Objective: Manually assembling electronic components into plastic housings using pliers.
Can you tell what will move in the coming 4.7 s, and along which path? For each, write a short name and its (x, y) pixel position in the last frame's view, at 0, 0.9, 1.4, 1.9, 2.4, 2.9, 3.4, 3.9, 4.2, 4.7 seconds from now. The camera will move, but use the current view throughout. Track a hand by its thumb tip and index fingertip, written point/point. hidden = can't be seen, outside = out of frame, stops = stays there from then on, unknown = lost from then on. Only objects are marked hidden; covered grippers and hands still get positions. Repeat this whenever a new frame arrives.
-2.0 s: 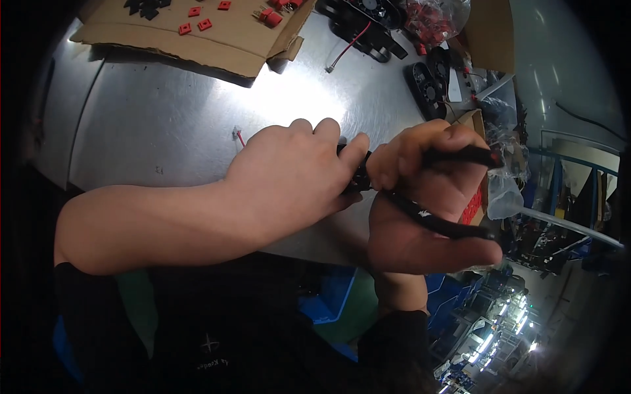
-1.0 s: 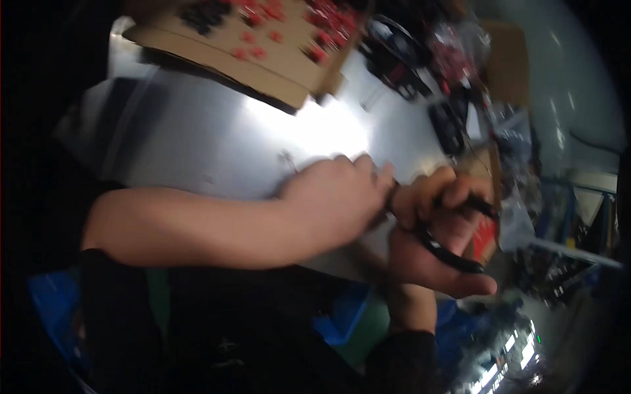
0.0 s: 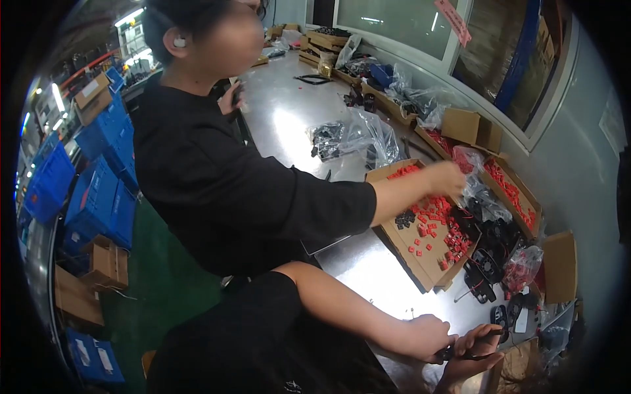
black-handled cutting pliers: (471, 349) (470, 353) (470, 352) (470, 360) (475, 348) (473, 351) (473, 360) (470, 364) stops
left hand: (438, 359)/(450, 338) (435, 363)/(445, 343) (437, 363)/(443, 344) (433, 368)/(446, 350) (428, 362)/(445, 339) (429, 360)/(447, 338) (427, 363)/(443, 342) (423, 364)/(448, 345) (420, 361)/(453, 342) (420, 361)/(451, 341)
right hand: (508, 352)/(486, 331) (505, 356)/(483, 336) (504, 359)/(483, 338) (498, 376)/(480, 344) (515, 375)/(483, 328) (506, 385)/(478, 342) (508, 377)/(480, 357) (498, 384)/(480, 360) outside/(487, 359) outside/(481, 355)

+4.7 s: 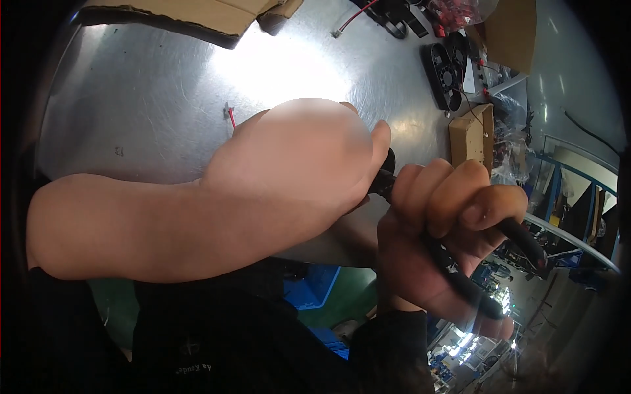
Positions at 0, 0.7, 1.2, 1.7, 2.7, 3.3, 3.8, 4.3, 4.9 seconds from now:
black-handled cutting pliers: (449, 234) (447, 237) (443, 237) (465, 189) (469, 156) (466, 203) (464, 220) (465, 230) (461, 220)
black oval plastic fan housing with red switch and wire: (338, 165) (339, 167) (340, 165) (338, 160) (337, 169) (340, 159) (340, 165) (348, 168) (352, 172)
left hand: (322, 184)/(369, 129) (325, 183)/(367, 130) (332, 175)/(369, 123) (345, 186)/(352, 133) (343, 202)/(331, 148) (340, 187)/(381, 128) (337, 187)/(382, 136) (346, 192)/(384, 131) (335, 199)/(389, 134)
right hand: (496, 356)/(482, 214) (493, 364)/(480, 227) (473, 370)/(468, 215) (566, 233)/(478, 182) (563, 164)/(466, 182) (545, 263)/(495, 164) (515, 314)/(479, 184) (479, 360)/(465, 196) (526, 311)/(502, 204)

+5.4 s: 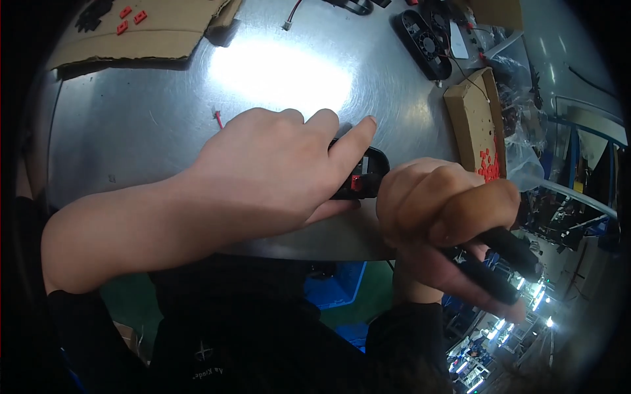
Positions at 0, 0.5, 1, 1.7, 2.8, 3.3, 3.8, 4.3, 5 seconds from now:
black-handled cutting pliers: (449, 227) (451, 241) (458, 225) (442, 220) (444, 231) (429, 218) (430, 216) (439, 213) (441, 242)
black oval plastic fan housing with red switch and wire: (330, 169) (330, 177) (327, 179) (328, 177) (328, 174) (323, 174) (325, 179) (323, 183) (329, 187)
left hand: (320, 201)/(364, 124) (336, 208)/(357, 136) (309, 209)/(364, 138) (309, 205)/(356, 128) (322, 208)/(349, 128) (322, 208)/(344, 127) (326, 213)/(351, 137) (322, 219)/(335, 159) (309, 207)/(350, 160)
right hand: (510, 337)/(456, 227) (518, 295)/(423, 240) (542, 316)/(498, 231) (536, 322)/(478, 212) (523, 340)/(480, 229) (532, 330)/(458, 190) (553, 305)/(443, 204) (564, 255)/(445, 214) (546, 251)/(439, 274)

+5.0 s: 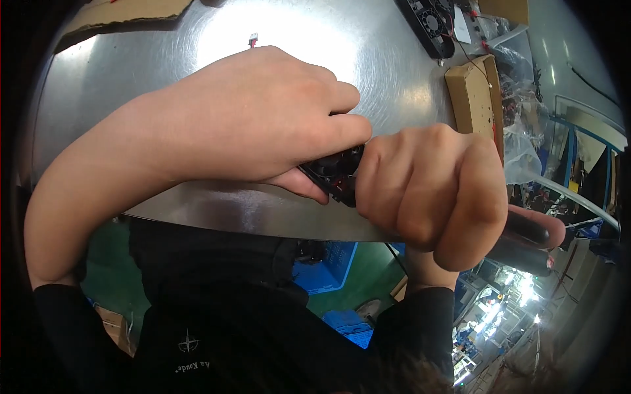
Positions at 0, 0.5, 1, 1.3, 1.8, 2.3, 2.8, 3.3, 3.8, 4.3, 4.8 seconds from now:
black-handled cutting pliers: (449, 217) (475, 180) (460, 172) (452, 198) (460, 188) (489, 181) (415, 111) (397, 105) (532, 208) (548, 198) (500, 123)
black oval plastic fan housing with red switch and wire: (320, 158) (324, 150) (323, 142) (322, 140) (322, 136) (320, 121) (372, 97) (360, 44) (317, 148) (345, 118) (330, 121)
left hand: (298, 180)/(344, 129) (311, 180)/(338, 121) (306, 177)/(333, 108) (308, 177)/(326, 107) (313, 170)/(317, 110) (306, 143)/(323, 86) (317, 77)/(432, 7) (333, 105)/(368, 7) (302, 179)/(352, 127) (325, 153)/(326, 80) (331, 163)/(325, 96)
right hand: (563, 231)/(445, 254) (571, 259)/(530, 170) (563, 281)/(496, 149) (512, 332)/(475, 197) (539, 317)/(508, 178) (542, 302)/(512, 154) (388, 99)/(370, 64) (411, 61)/(396, 47) (540, 290)/(569, 141) (542, 321)/(614, 212) (579, 230)/(582, 96)

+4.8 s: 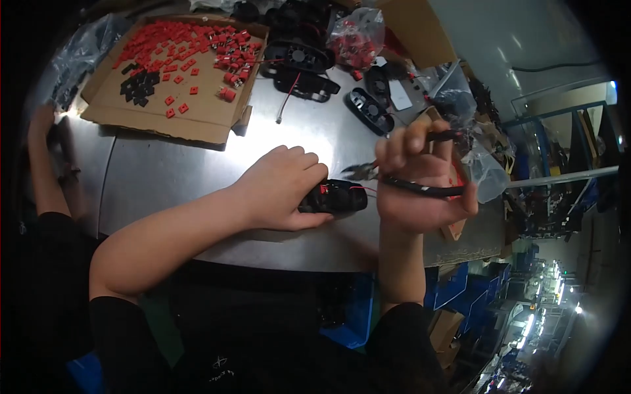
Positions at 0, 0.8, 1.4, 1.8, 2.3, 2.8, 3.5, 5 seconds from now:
black-handled cutting pliers: (399, 169) (380, 184) (381, 192) (375, 190) (369, 181) (377, 197) (379, 213) (373, 187)
black oval plastic fan housing with red switch and wire: (320, 196) (322, 196) (321, 199) (321, 199) (323, 199) (321, 211) (326, 215) (330, 216)
left hand: (326, 221)/(315, 182) (326, 215)/(316, 178) (330, 218)/(315, 185) (331, 217)/(314, 187) (330, 214)/(317, 186) (326, 225)/(318, 195) (329, 229)/(326, 195) (325, 227)/(329, 204)
right hand: (492, 199)/(449, 122) (475, 209)/(416, 127) (468, 251)/(418, 147) (464, 247)/(402, 151) (466, 188)/(378, 148) (455, 199)/(399, 207) (442, 236)/(391, 233) (426, 156)/(402, 215)

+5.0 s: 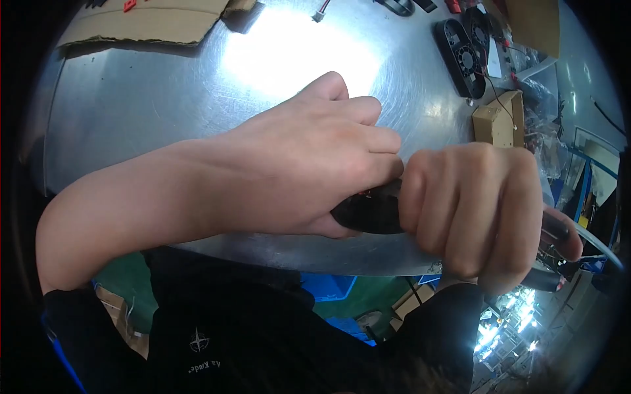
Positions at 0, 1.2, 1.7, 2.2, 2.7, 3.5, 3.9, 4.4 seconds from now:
black-handled cutting pliers: (468, 217) (478, 266) (463, 266) (422, 291) (415, 299) (455, 208) (452, 229) (436, 262)
black oval plastic fan housing with red switch and wire: (363, 202) (366, 189) (366, 187) (367, 187) (364, 188) (353, 181) (350, 183) (358, 183)
left hand: (348, 216)/(367, 183) (361, 207)/(364, 170) (365, 207)/(365, 172) (359, 202)/(368, 165) (361, 212)/(359, 170) (354, 217)/(346, 153) (351, 215)/(347, 156) (356, 209)/(337, 152)
right hand: (583, 248)/(485, 285) (509, 383)/(514, 257) (500, 383)/(493, 243) outside/(410, 303) outside/(443, 299) (539, 284)/(515, 190) (525, 317)/(509, 217) (458, 375)/(471, 274)

